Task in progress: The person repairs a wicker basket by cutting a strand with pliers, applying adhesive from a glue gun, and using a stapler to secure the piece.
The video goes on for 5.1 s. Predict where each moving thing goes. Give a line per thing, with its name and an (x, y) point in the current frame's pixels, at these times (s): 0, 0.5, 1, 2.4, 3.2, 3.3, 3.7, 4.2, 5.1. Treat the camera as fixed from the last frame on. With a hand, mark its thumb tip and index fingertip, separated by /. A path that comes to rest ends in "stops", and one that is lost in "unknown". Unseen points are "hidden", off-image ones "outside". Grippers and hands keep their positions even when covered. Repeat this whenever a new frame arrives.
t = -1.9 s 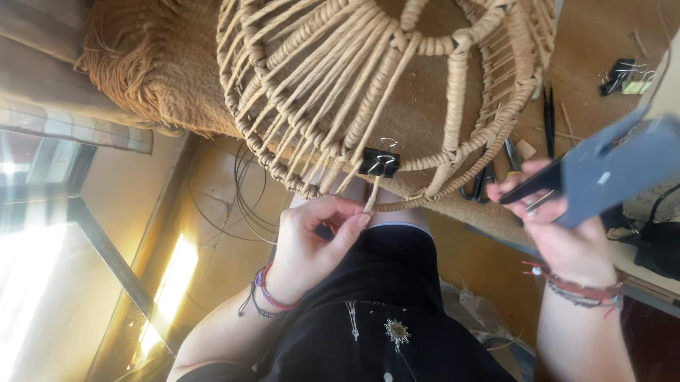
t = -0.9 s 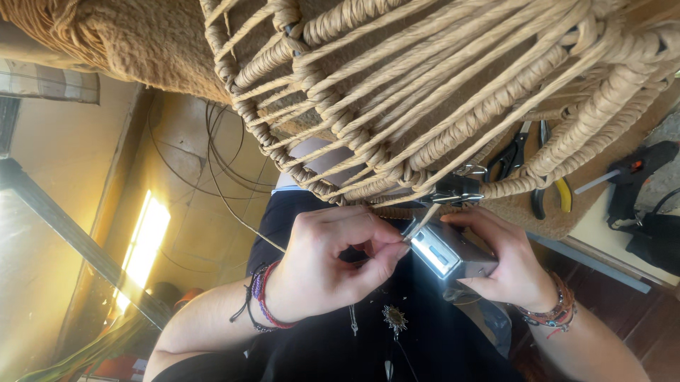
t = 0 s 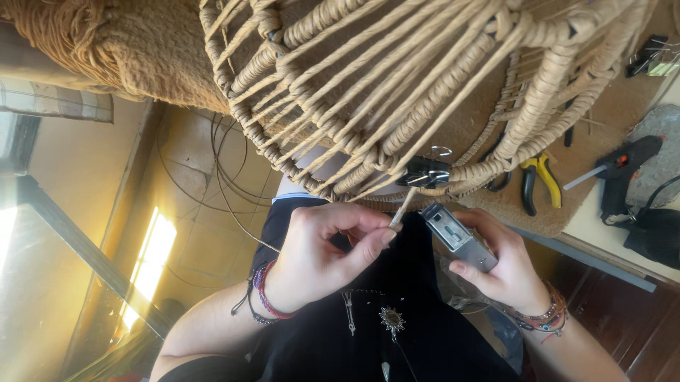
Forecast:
grey metal plier stapler: (459, 238) (511, 219) (544, 160) (533, 77) stops
yellow and black needle-nose pliers: (535, 166) (535, 166) (535, 166) (602, 200) (448, 245) (447, 246) (455, 244) stops
loose tan wicker strand: (399, 214) (400, 214) (390, 201) (392, 209) (409, 211) (411, 211) (412, 212) (402, 211) (409, 213)
left hand: (390, 236)/(390, 232) (395, 239)/(396, 220) (390, 227)/(385, 214) (387, 218)/(385, 217) (394, 219)/(397, 217) (394, 216)/(397, 217) (393, 213)/(398, 221) (398, 223)/(390, 225) (398, 215)/(394, 222)
right hand: (452, 264)/(451, 219) (498, 251)/(496, 223) (549, 199)/(559, 170) (592, 229)/(589, 206) (466, 275)/(458, 235) (466, 278)/(458, 238) (479, 263)/(472, 234) (475, 269)/(458, 231) (480, 254)/(468, 231)

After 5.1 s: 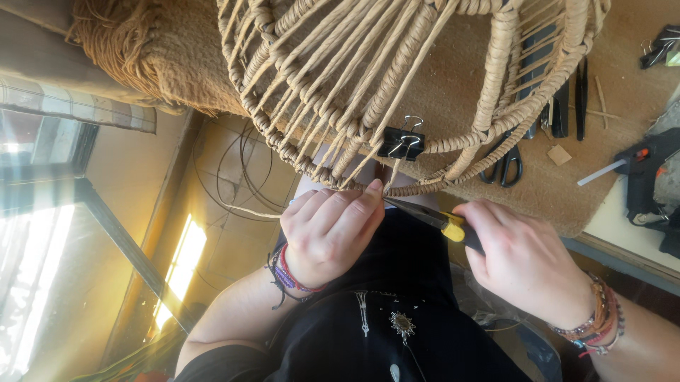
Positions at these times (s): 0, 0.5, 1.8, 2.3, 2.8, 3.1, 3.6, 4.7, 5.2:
grey metal plier stapler: (540, 72) (540, 72) (540, 72) (553, 82) (659, 147) (491, 211) (440, 229) (431, 225) (517, 213)
yellow and black needle-nose pliers: (453, 226) (444, 240) (537, 172) stops
left hand: (379, 186)/(375, 192) (385, 208)/(383, 200) (386, 184)/(397, 199) (386, 205)/(405, 209) (377, 208)/(395, 224) (376, 209)/(394, 229) (368, 206)/(391, 224) (373, 203)/(384, 238) (384, 209)/(391, 184)
right hand: (478, 241)/(464, 217) (455, 257)/(429, 264) (531, 185)/(561, 165) (514, 110)/(580, 100) (593, 191)/(595, 134) (480, 230)/(482, 199) (445, 244)/(437, 203) (434, 248)/(433, 201) (498, 238)/(496, 207)

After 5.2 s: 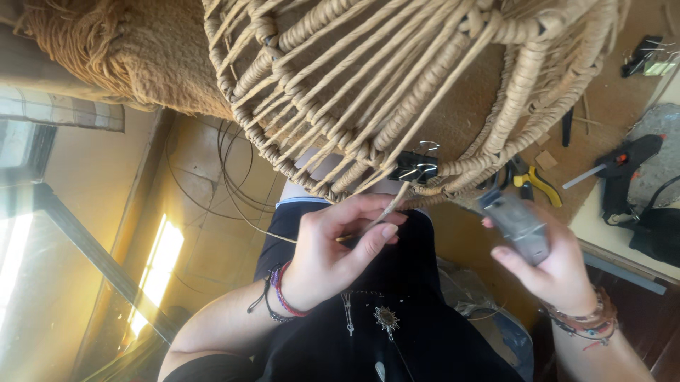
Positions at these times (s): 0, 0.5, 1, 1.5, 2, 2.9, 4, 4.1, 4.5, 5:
grey metal plier stapler: (515, 226) (606, 185) (608, 105) (563, 80) (557, 94) stops
yellow and black needle-nose pliers: (527, 178) (527, 178) (527, 178) (527, 178) (528, 179) (444, 259) (548, 207) (541, 193) (531, 180) (531, 180)
black tweezers: (567, 125) (567, 125) (567, 125) hidden hidden hidden hidden hidden hidden (594, 120)
loose tan wicker strand: (391, 206) (401, 204) (409, 200) (407, 194) (395, 204) (400, 215) (392, 200) (391, 192) (392, 192) (389, 204)
left hand: (392, 232)/(396, 204) (389, 217)/(384, 215) (390, 214)/(378, 229) (392, 218)/(378, 228) (398, 222)/(392, 204) (388, 225)/(383, 226) (393, 219)/(396, 206) (397, 205)/(389, 209) (400, 206)/(390, 211) (404, 224)/(394, 190)
right hand: (495, 249)/(492, 218) (568, 210)/(547, 203) (590, 139)/(588, 130) (532, 112)/(593, 89) (515, 207)/(547, 178) (460, 279)/(446, 296) (546, 229)/(562, 208) (535, 203)/(554, 196) (576, 151)/(586, 148) (598, 158)/(603, 122)

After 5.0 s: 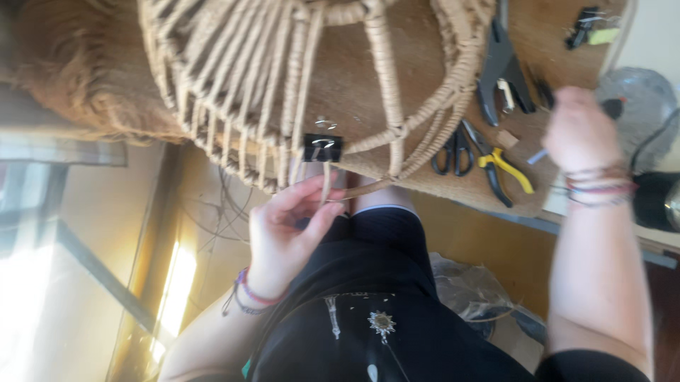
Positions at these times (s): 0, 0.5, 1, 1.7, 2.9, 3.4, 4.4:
black tweezers: (545, 95) (448, 201) (371, 212) (349, 199) (345, 191) (343, 192) (384, 202)
loose tan wicker strand: (325, 191) (325, 192) (330, 191) (321, 187) (316, 178) (315, 179) (323, 181)
left hand: (341, 208)/(329, 178) (325, 203)/(325, 200) (330, 208)/(326, 192) (318, 204)/(317, 191) (312, 192)/(307, 183) (311, 194)/(307, 185) (318, 194)/(327, 197)
right hand: (561, 132)/(559, 96) (456, 202)/(447, 186) (402, 225)/(392, 208) (386, 209)/(369, 201) (386, 202)/(368, 195) (383, 198)/(365, 193) (387, 207)/(372, 190)

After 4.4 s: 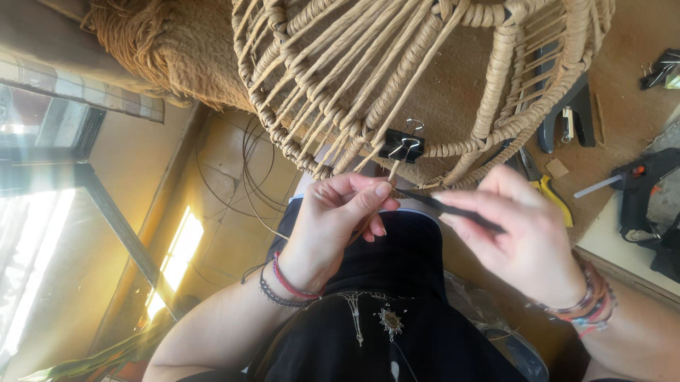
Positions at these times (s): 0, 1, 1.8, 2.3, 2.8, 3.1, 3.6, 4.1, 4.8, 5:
grey metal plier stapler: (561, 101) (561, 101) (561, 101) (561, 101) (561, 101) (561, 101) (561, 101) (561, 101) (570, 88) (665, 60)
black tweezers: (452, 210) (445, 208) (421, 219) (421, 217) (407, 202) (440, 216) (450, 211) (537, 142) hidden hidden
loose tan wicker strand: (390, 177) (386, 189) (384, 196) (381, 190) (377, 189) (377, 187) (382, 184) (376, 181) (385, 191) (384, 191)
left hand: (384, 189)/(389, 193) (388, 206)/(386, 188) (380, 215)/(378, 200) (376, 208)/(375, 199) (373, 204)/(361, 206) (373, 202)/(365, 209) (377, 198)/(372, 196) (375, 200)/(369, 195) (383, 206)/(382, 207) (378, 209)/(378, 206)
right hand: (448, 215)/(439, 195) (479, 230)/(473, 215) (448, 235)/(438, 222) (441, 231)/(433, 212) (446, 217)/(425, 210) (436, 219)/(429, 202) (485, 225)/(464, 217) (545, 190)/(546, 148) (548, 114)/(586, 111) outside/(620, 103)

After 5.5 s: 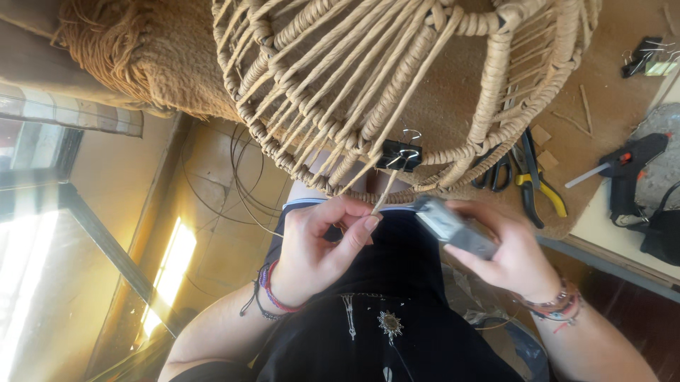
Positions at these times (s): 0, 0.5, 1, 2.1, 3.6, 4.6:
grey metal plier stapler: (455, 227) (423, 226) (422, 228) (460, 227) (440, 206) (463, 223)
loose tan wicker strand: (380, 202) (381, 198) (384, 189) (384, 198) (383, 185) (395, 196)
left hand: (375, 220)/(376, 224) (369, 214)/(373, 217) (367, 211)/(371, 213) (379, 212)/(386, 208) (363, 219)/(358, 224) (382, 212)/(384, 223)
right hand: (449, 246)/(449, 209) (421, 243)/(417, 208) (422, 234)/(426, 226) (444, 247)/(444, 215) (409, 256)/(407, 248) (416, 266)/(381, 240)

